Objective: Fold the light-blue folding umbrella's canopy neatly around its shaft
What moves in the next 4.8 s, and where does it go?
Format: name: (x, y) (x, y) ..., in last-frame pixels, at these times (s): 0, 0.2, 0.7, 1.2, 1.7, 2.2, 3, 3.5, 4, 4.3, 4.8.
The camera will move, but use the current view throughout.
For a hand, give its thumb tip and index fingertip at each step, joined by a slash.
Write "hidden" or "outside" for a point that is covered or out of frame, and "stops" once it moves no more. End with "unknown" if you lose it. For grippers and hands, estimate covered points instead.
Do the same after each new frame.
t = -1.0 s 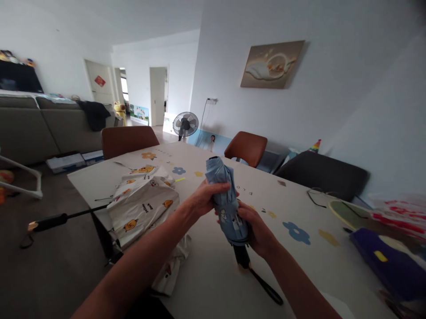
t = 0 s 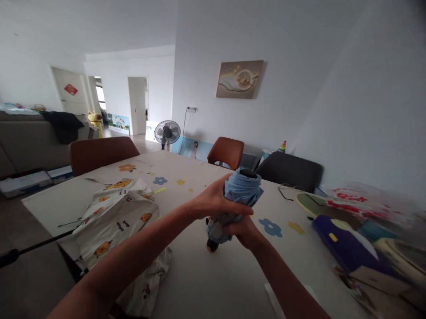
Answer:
light-blue folding umbrella: (232, 207) (233, 208) (221, 193) (223, 196) (235, 203) (232, 204) (215, 210) (211, 206) (227, 203) (219, 204) (218, 209)
left hand: (253, 213)/(249, 191) (257, 204)/(249, 195) (235, 179)/(224, 177) (237, 185)/(226, 177) (248, 208)/(239, 186) (243, 208)/(241, 188) (219, 165)/(218, 170) (217, 171)/(212, 173) (217, 169)/(231, 182) (219, 176)/(224, 182) (221, 187)/(222, 196)
right hand: (223, 228)/(216, 215) (226, 230)/(216, 217) (210, 212)/(217, 195) (208, 216)/(218, 193) (260, 187)/(240, 178) (251, 190)/(237, 185) (234, 189)/(218, 188) (202, 218)/(205, 215) (230, 202)/(219, 205) (224, 199)/(208, 206) (216, 205)/(211, 210)

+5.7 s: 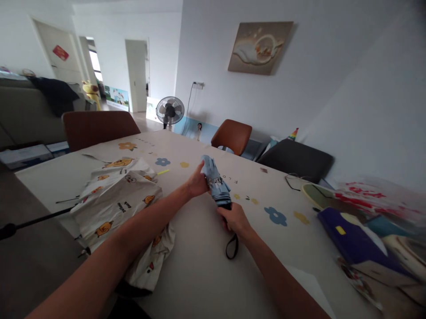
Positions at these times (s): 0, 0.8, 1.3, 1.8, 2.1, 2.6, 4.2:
light-blue folding umbrella: (217, 184) (238, 182) (247, 177) (225, 169) (242, 169) (243, 176) (227, 171)
left hand: (204, 161)/(217, 172) (226, 188)/(230, 192) (246, 208)/(248, 204) (244, 195)/(243, 194) (240, 199)/(237, 201) (237, 208)/(239, 206) (233, 184)/(229, 182)
right hand: (216, 210)/(222, 214) (224, 203)/(228, 209) (233, 200)/(236, 199) (231, 200)/(238, 194) (224, 201)/(224, 201) (226, 206)/(224, 210) (227, 200)/(229, 197)

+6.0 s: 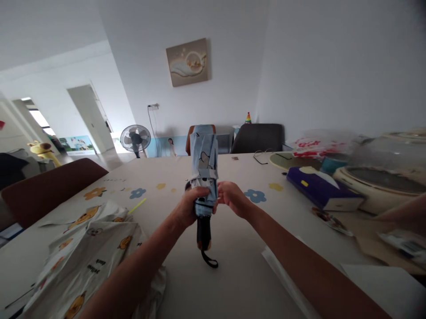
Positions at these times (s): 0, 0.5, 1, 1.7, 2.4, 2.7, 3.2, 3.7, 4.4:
light-blue folding umbrella: (204, 180) (180, 176) (183, 171) (203, 145) (218, 137) (217, 136) (229, 132) (211, 147) (227, 139)
left hand: (207, 190)/(212, 193) (194, 177)/(194, 176) (192, 174)/(191, 172) (194, 190)/(192, 190) (212, 196)/(215, 188) (226, 197)/(227, 192) (228, 198)/(230, 195) (227, 202)/(227, 197) (225, 200)/(229, 192)
right hand: (216, 190)/(215, 190) (201, 204)/(202, 198) (202, 198)/(208, 200) (210, 183)/(217, 186) (224, 176)/(226, 177) (219, 176)/(224, 180) (228, 172)/(230, 177) (230, 178)/(230, 179) (228, 174)/(228, 179)

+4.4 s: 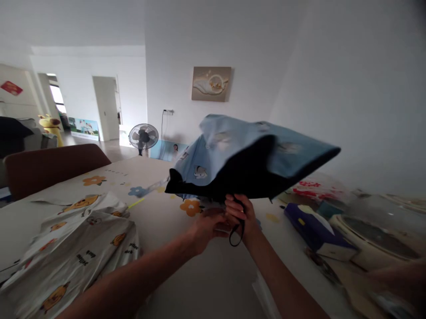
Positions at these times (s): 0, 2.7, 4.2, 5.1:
light-blue folding umbrella: (240, 162) (209, 181) (200, 201) (205, 202)
right hand: (234, 195)/(233, 200) (208, 206)/(208, 216) (201, 215)/(203, 221) (201, 218)/(204, 220)

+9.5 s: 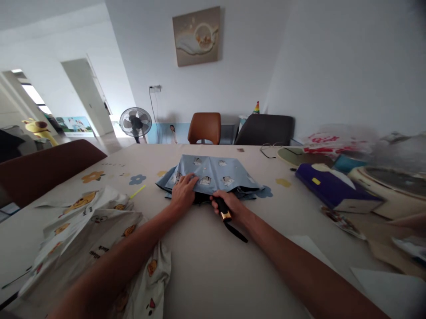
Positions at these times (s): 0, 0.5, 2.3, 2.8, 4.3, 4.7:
left hand: (192, 190)/(201, 178) (172, 167)/(170, 169) (173, 178)/(170, 181) (177, 170)/(177, 166) (181, 159)/(176, 168) (178, 162)/(176, 169)

